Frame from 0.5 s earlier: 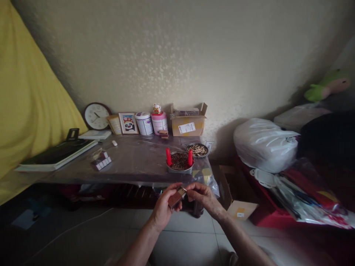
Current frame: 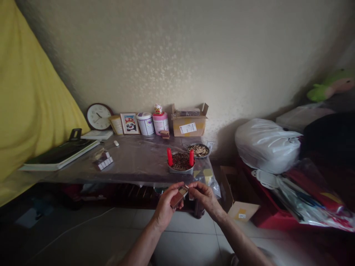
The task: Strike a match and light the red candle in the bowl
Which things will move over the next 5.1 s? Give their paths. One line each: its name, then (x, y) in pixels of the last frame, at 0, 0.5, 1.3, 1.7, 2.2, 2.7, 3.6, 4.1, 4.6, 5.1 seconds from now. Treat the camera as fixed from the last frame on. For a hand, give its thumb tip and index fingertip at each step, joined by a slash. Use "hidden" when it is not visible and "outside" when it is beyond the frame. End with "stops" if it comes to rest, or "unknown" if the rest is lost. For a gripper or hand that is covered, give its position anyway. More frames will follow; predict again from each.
small brown matchbox: (178, 197) (177, 197) (179, 193) (180, 193) (182, 195) (180, 199) (181, 187) stops
left hand: (178, 189)/(183, 184) (177, 189)/(181, 189) (179, 189)/(182, 184) (181, 190)/(183, 188) (183, 190)/(185, 192) (183, 189)/(185, 192) (180, 186)/(182, 182) stops

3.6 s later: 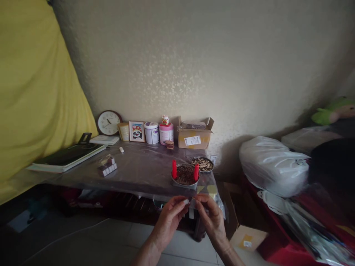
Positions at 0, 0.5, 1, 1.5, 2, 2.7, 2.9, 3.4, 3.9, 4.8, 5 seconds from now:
wooden matchstick: (192, 199) (192, 200) (193, 198) (190, 199) (207, 190) (210, 187) (210, 188) (210, 184) (209, 174) (204, 165) (203, 164)
right hand: (197, 203)/(195, 201) (197, 206)/(195, 203) (198, 204)/(195, 203) (199, 205)/(194, 203) (212, 193)/(209, 194) (215, 191)/(213, 193) (215, 191)/(212, 192) (216, 187)/(216, 187) (215, 177)/(215, 178) (209, 167)/(209, 169) (208, 167)/(208, 168)

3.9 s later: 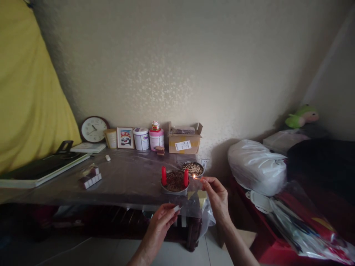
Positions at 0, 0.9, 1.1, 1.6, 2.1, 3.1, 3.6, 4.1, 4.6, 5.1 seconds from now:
small brown matchbox: (175, 210) (176, 210) (177, 211) (176, 211) (176, 211) (176, 211) (177, 212) (180, 213) (181, 215) (182, 218)
wooden matchstick: (197, 178) (192, 170) (191, 169) (190, 170) (189, 170) (210, 160) (254, 168) (208, 175) (200, 166) hidden
left hand: (173, 209)/(176, 206) (174, 210)/(176, 208) (174, 210)/(176, 208) (173, 210)/(176, 208) (174, 210)/(175, 208) (173, 209)/(175, 208) (174, 211)/(176, 210) (176, 212)/(178, 211) (177, 213)/(179, 214) (178, 216)/(179, 216)
right hand: (203, 181)/(203, 181) (197, 171)/(198, 173) (196, 171)/(197, 173) (194, 171)/(194, 173) (194, 171)/(194, 172) (216, 165)/(216, 167) (241, 169)/(240, 171) (212, 175)/(211, 176) (203, 168)/(202, 170) (207, 172)/(207, 173)

